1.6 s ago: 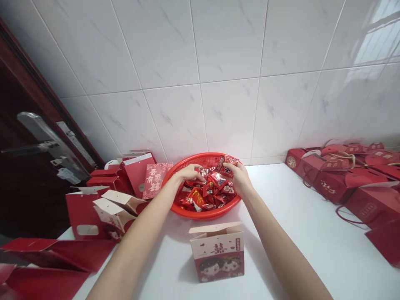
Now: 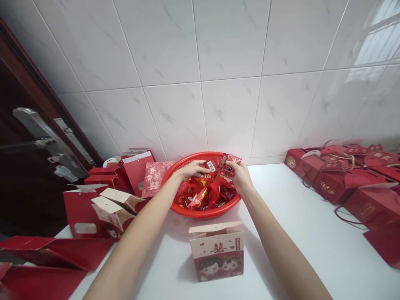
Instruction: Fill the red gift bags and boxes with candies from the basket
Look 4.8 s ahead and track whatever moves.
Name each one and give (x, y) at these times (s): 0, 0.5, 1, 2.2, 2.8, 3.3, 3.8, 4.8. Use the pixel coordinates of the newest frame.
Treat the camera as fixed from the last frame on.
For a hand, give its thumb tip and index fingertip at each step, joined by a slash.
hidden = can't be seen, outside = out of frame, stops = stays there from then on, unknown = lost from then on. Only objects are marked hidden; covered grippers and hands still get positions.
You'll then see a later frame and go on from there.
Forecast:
handful of red wrapped candies: (230, 163) (230, 164) (229, 164) (225, 166) (222, 165) (223, 167) (217, 169) (221, 167)
small red candy with white label: (211, 166) (205, 156) (206, 155) (207, 154) (208, 159) (210, 164) (207, 172) (207, 168)
left hand: (211, 174)/(212, 170) (207, 161)/(207, 158) (208, 159)/(207, 158) (207, 160)/(209, 152) (211, 165)/(211, 159) (213, 172)/(215, 162) (213, 184)/(214, 178) (213, 172)/(210, 169)
right hand: (226, 162)/(227, 160) (225, 161)/(226, 161) (223, 161)/(224, 160) (223, 162)/(224, 160) (217, 165)/(220, 163) (216, 167)/(216, 164) (211, 173)/(211, 168) (213, 167)/(212, 165)

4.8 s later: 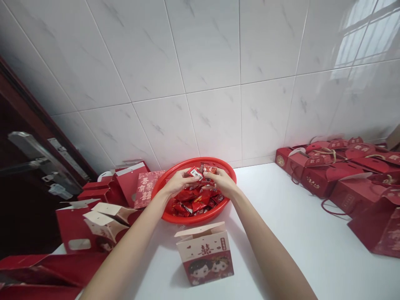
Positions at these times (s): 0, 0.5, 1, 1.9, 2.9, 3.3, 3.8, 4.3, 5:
left hand: (201, 178)/(200, 175) (202, 177)/(201, 172) (189, 205)/(187, 198) (194, 177)/(191, 163) (192, 176)/(189, 161) (191, 176)/(192, 163) (185, 169)/(187, 166) (185, 176)/(190, 167) (186, 166)/(185, 174)
right hand: (201, 173)/(201, 171) (202, 174)/(203, 170) (206, 170)/(208, 167) stops

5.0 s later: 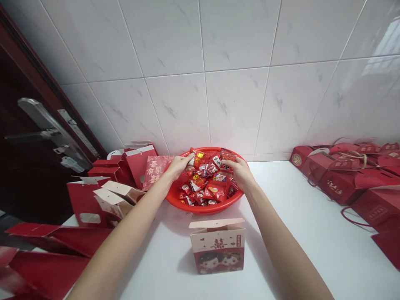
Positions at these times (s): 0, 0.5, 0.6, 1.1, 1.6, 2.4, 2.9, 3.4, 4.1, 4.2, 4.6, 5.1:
handful of red wrapped candies: (227, 160) (228, 160) (227, 160) (227, 160) (227, 160) (227, 159) (229, 159) (231, 177) (250, 168) (253, 167) (250, 168) (236, 177)
left hand: (197, 153)/(195, 161) (193, 203)/(190, 193) (190, 207)/(191, 196) (205, 173)/(200, 171) (198, 172)/(197, 175) (191, 201)/(196, 193) (194, 181)/(193, 173) (198, 183)/(201, 176) (206, 206)/(209, 206) (209, 205)/(209, 205) (215, 186)/(213, 170) (215, 179)/(206, 171)
right hand: (221, 161)/(222, 158) (221, 161)/(223, 158) (221, 161)/(222, 158) (221, 161)/(223, 158) (220, 161)/(222, 158) (220, 162)/(222, 157) (224, 159)/(225, 156) (216, 179)/(215, 174) (240, 166)/(239, 162) (241, 165)/(241, 161) (238, 165)/(237, 162) (219, 180)/(218, 171)

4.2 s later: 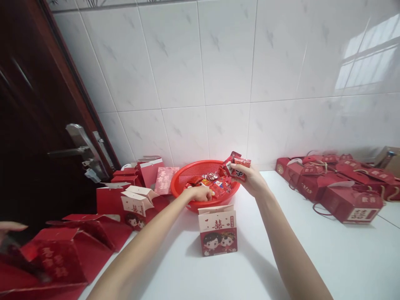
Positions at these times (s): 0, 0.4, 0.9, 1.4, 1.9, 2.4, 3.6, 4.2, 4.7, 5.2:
handful of red wrapped candies: (238, 167) (236, 168) (227, 173) (233, 168) (236, 175) (226, 197) (224, 206) (220, 212) hidden hidden
left hand: (209, 205)/(210, 205) (214, 182)/(212, 173) (214, 176)/(208, 172) (210, 197)/(209, 203) (221, 206)/(217, 210) (220, 230)/(220, 202) (218, 228)/(224, 207) (219, 227)/(225, 207) (218, 227)/(223, 206) (212, 228)/(223, 210)
right hand: (230, 165)/(231, 164) (229, 166)/(229, 165) (217, 175)/(216, 171) (222, 169)/(224, 166) (226, 184)/(225, 177) (220, 211)/(213, 203) (219, 222)/(223, 213) (207, 211)/(226, 216) (208, 210)/(229, 217) (236, 229)/(227, 205)

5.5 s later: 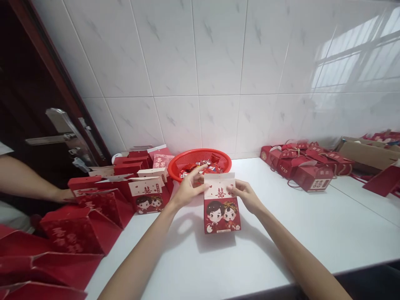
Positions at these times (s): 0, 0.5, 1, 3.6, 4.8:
cream and red gift bag with cartoon couple: (221, 204) (227, 226) (226, 226) (328, 192) (328, 192)
red floral gift bag with gold characters: hidden hidden hidden (127, 269) (207, 202)
left hand: (211, 185)/(210, 166) (215, 203)/(219, 199) (217, 209)/(219, 198) (116, 286)/(87, 242) (202, 190)/(203, 177)
right hand: (227, 187)/(224, 189) (240, 201)/(234, 197) (235, 208)/(230, 196) (221, 190)/(220, 177) (215, 195)/(219, 191)

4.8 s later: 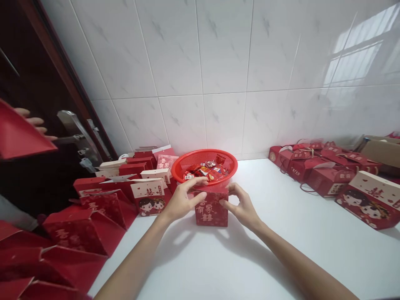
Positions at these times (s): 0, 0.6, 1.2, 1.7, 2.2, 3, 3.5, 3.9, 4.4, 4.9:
red floral gift bag with gold characters: (212, 206) (216, 204) (231, 204) stops
bunch of red candy packets with colourful print: hidden hidden hidden hidden (214, 154) (223, 153) (221, 154) (224, 153) (225, 151) (238, 149)
left hand: (206, 193)/(208, 180) (208, 186)/(210, 180) (223, 191)/(227, 181) (210, 174)/(213, 168) (198, 164)/(199, 158) (200, 152)/(201, 148) (211, 155)/(213, 154) (203, 171)/(205, 165) (217, 155)/(218, 159) (212, 162)/(211, 162)
right hand: (220, 199)/(224, 195) (223, 177)/(227, 185) (225, 155)/(226, 158) (214, 173)/(213, 164) (215, 156)/(216, 148) (223, 150)/(225, 150) (219, 152)/(221, 151) (224, 153)/(227, 151) (224, 152)/(228, 151) (237, 147)/(240, 147)

